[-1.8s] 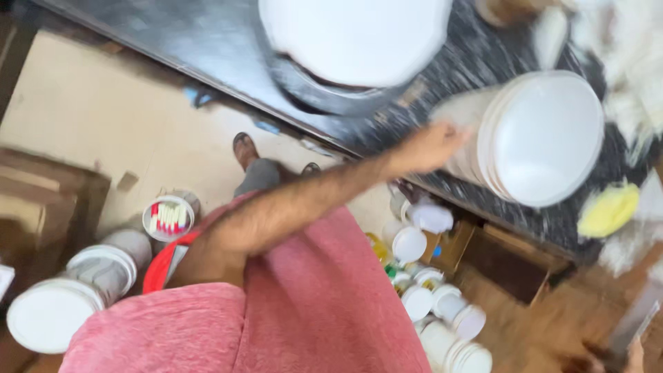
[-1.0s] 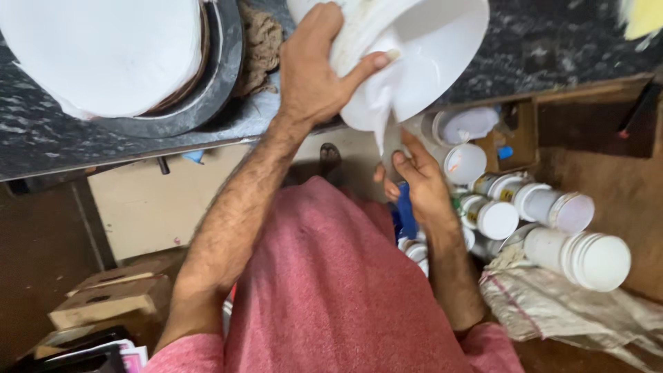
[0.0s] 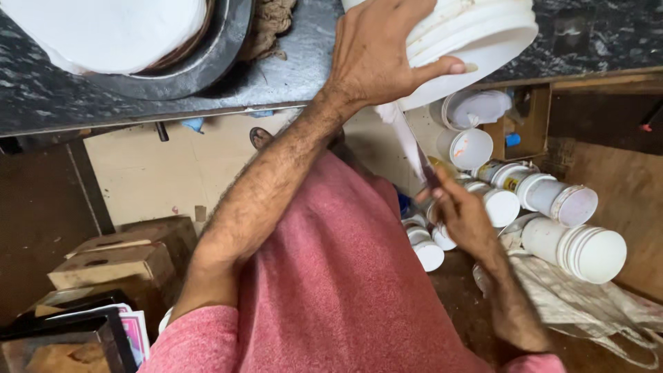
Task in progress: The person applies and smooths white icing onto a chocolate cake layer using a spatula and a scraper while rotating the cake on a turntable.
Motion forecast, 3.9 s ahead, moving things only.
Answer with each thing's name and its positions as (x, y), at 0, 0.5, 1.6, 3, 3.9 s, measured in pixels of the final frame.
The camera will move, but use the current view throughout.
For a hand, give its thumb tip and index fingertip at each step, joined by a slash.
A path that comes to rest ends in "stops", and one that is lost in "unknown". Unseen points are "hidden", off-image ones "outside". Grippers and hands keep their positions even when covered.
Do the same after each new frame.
white plastic icing bucket: (451, 44) (481, 13) (579, 38) stops
blue-handled icing spatula: (423, 166) (510, 192) outside outside outside
white-iced cake on a black turntable: (119, 29) (119, 29) outside outside outside
left hand: (459, 70)/(431, 11) (412, 73)/(384, 29) (241, 62)/(244, 49) (250, 53)/(258, 55) (287, 67)/(286, 66)
right hand: (438, 195)/(428, 171) (505, 233)/(501, 194) outside outside outside

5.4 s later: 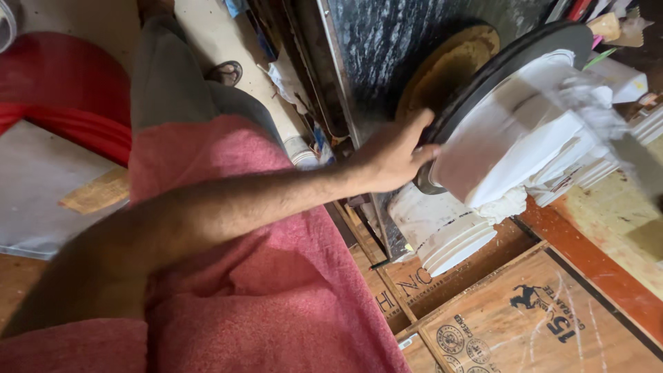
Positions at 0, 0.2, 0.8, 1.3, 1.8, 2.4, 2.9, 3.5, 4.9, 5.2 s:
white plastic icing bucket: (442, 230) (442, 230) (442, 230) (442, 230) (493, 230) (482, 261) (476, 226) (520, 304) stops
blue-handled icing spatula: (622, 140) (598, 142) (567, 185) (575, 290) (444, 296) (445, 290) (377, 297) (478, 304) (544, 274) (547, 276)
white-iced cake on a black turntable: (513, 119) (531, 116) (542, 130) (625, 220) (625, 220) (625, 220) (625, 220) (625, 220) (607, 227) (593, 224)
left hand: (435, 155)/(428, 134) (440, 163)/(434, 125) (436, 169)/(435, 139) (417, 247)/(424, 206) (524, 282)/(541, 253) (495, 289)/(523, 264) (503, 240)/(501, 233) (461, 262)/(490, 274) (523, 203)/(514, 171) (524, 193)/(511, 168)
right hand: (589, 268)/(557, 215) (597, 261)/(567, 206) (596, 266)/(583, 216) (516, 334)/(544, 320) (411, 322)/(439, 312) (435, 300)/(424, 303) (369, 308)/(361, 311) (444, 319)/(453, 311) (491, 293)/(513, 283) (496, 293)/(523, 284)

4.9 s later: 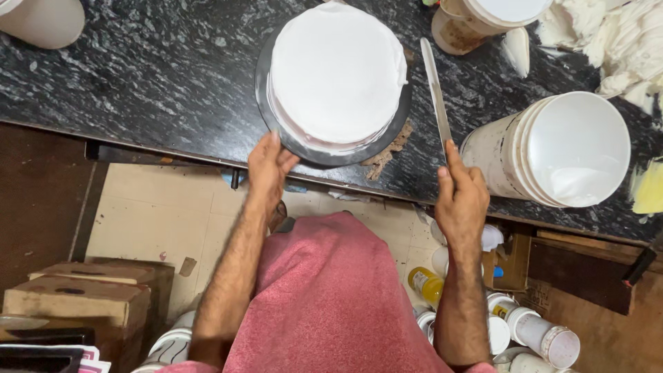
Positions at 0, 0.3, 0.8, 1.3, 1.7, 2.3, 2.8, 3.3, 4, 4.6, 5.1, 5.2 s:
blue-handled icing spatula: (440, 114) (413, 117) (420, 115) (409, 116) (342, 128) (345, 124) (350, 123) (345, 123) (362, 114) (375, 120) (335, 131) (308, 142)
white-iced cake on a black turntable: (336, 81) (337, 87) (337, 85) (336, 89) (338, 89) (336, 92) (333, 94) (334, 100) (327, 97) (333, 103) (334, 100) (331, 98)
left hand: (273, 132)/(284, 127) (272, 130)/(286, 127) (296, 170)/(292, 146) (298, 174)/(295, 146) (320, 186)/(322, 158) (319, 185)/(319, 157) (318, 185)/(318, 158) (319, 186)/(317, 158) (276, 160)/(270, 133) (352, 223)/(360, 184) (306, 182)/(302, 156) (298, 175)/(292, 157)
right hand: (442, 171)/(452, 144) (420, 166)/(423, 138) (426, 167)/(431, 141) (406, 166)/(408, 138) (371, 178)/(368, 152) (367, 174)/(365, 144) (374, 173)/(371, 145) (369, 176)/(368, 145) (378, 162)/(376, 133) (389, 172)/(387, 144) (354, 181)/(352, 151) (343, 183)/(338, 152)

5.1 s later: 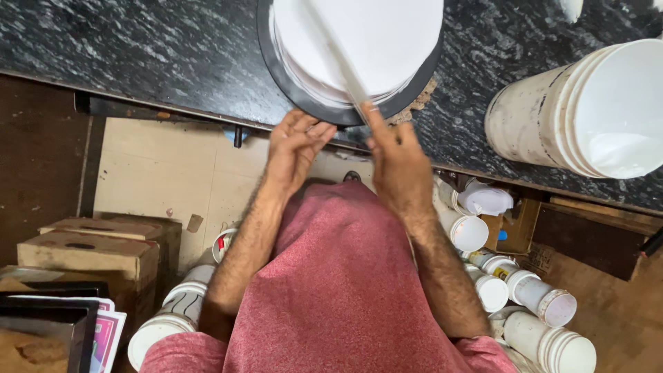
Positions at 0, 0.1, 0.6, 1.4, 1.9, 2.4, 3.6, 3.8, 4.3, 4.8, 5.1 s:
white plastic icing bucket: (582, 112) (582, 112) (582, 112) (582, 112) (582, 112) (582, 112) (582, 112) (565, 106) (549, 156) (561, 119) (566, 101)
blue-handled icing spatula: (352, 83) (322, 95) (412, 64) (355, 86) (434, 71) (399, 86) (535, 178) (470, 235) (464, 196) (551, 145) (659, 121)
white-iced cake on a black turntable: (354, 44) (351, 41) (356, 32) (354, 45) (354, 50) (351, 54) (336, 1) stops
left hand: (318, 142)/(313, 111) (308, 133)/(303, 112) (323, 131)/(312, 97) (334, 149)/(333, 125) (301, 103)/(290, 70) (304, 125)/(286, 92) (446, 131)/(441, 118) (558, 75)/(506, 67) (561, 199)/(561, 155) (557, 92)/(521, 97) (533, 76)/(499, 97)
right hand: (370, 142)/(371, 108) (359, 144)/(355, 108) (417, 124)/(420, 88) (374, 144)/(372, 110) (438, 130)/(443, 97) (412, 147)/(413, 113) (521, 224)/(552, 199) (478, 295)/(499, 268) (484, 222)/(499, 200) (614, 152)/(652, 133) (530, 196)/(552, 163)

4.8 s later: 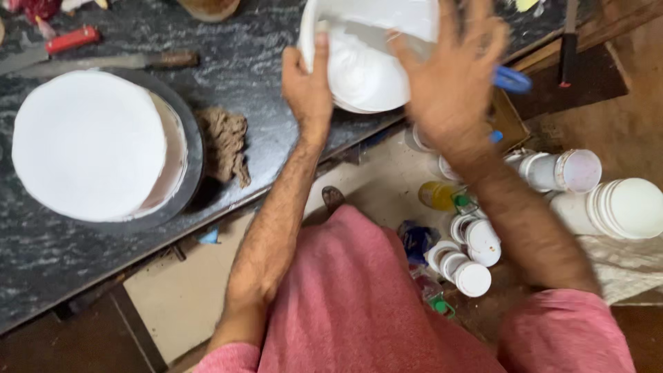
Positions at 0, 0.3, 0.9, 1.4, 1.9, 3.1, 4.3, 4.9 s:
white plastic icing bucket: (368, 50) (359, 32) (368, 32) (406, 17) stops
blue-handled icing spatula: (420, 50) outside stops
white-iced cake on a black turntable: (98, 147) (98, 147) (98, 147) (98, 147) (98, 147) (98, 147) (156, 159) (166, 153)
crumpled brown rag: (224, 145) (224, 145) (224, 145) (265, 92) (321, 164) (260, 158) (243, 176) (243, 176)
small metal cake scraper: hidden hidden hidden hidden (375, 164) (322, 142) (243, 135) (244, 130)
left hand: (330, 42)/(318, 64) (301, 48)/(306, 77) (339, 7)/outside (271, 114)/(250, 88) (333, 159)/(320, 138) (269, 150)/(270, 142) (265, 225)/(250, 191) (231, 224)/(212, 209)
right hand: (403, 58)/(411, 19) (400, 130)/(381, 98) (402, 126)/(396, 86) (493, 36)/(515, 53) (385, 165)/(390, 164) (322, 160)/(333, 140) (264, 146)/(247, 144) (268, 143)/(245, 139)

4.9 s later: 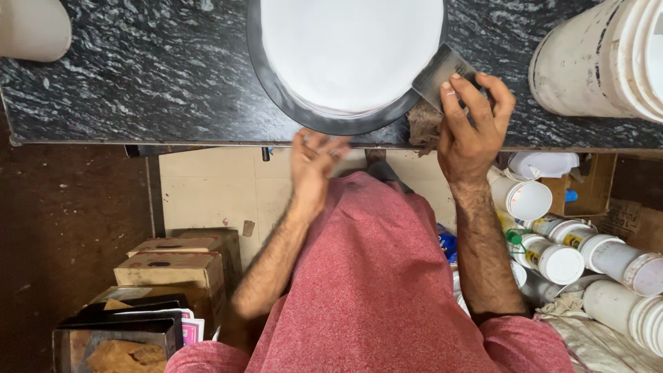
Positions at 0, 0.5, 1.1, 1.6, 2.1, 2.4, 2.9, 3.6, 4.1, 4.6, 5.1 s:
white-iced cake on a black turntable: (350, 52) (349, 49) (348, 50) (348, 49) (349, 49) (349, 49) (350, 52) (346, 48) (351, 42) (347, 28) (357, 41)
small metal cake scraper: (442, 77) (440, 72) (438, 73) (439, 74) (436, 76) (436, 75) (433, 79) (426, 86) (420, 124) outside (578, 119)
left hand: (332, 156)/(317, 130) (306, 146)/(282, 108) (332, 165)/(309, 128) (356, 196)/(368, 145) (337, 169)/(313, 128) (340, 173)/(320, 129) (348, 188)/(359, 142) (329, 167)/(310, 128) (332, 169)/(323, 132) (327, 167)/(322, 130) (341, 159)/(330, 122)
right hand: (450, 104)/(442, 86) (448, 102)/(440, 83) (444, 104)/(439, 86) (445, 105)/(440, 85) (444, 108)/(438, 87) (444, 108)/(439, 86) (443, 109)/(436, 89) (443, 110)/(438, 89) (443, 133)/(441, 118) outside (598, 139)/(603, 122)

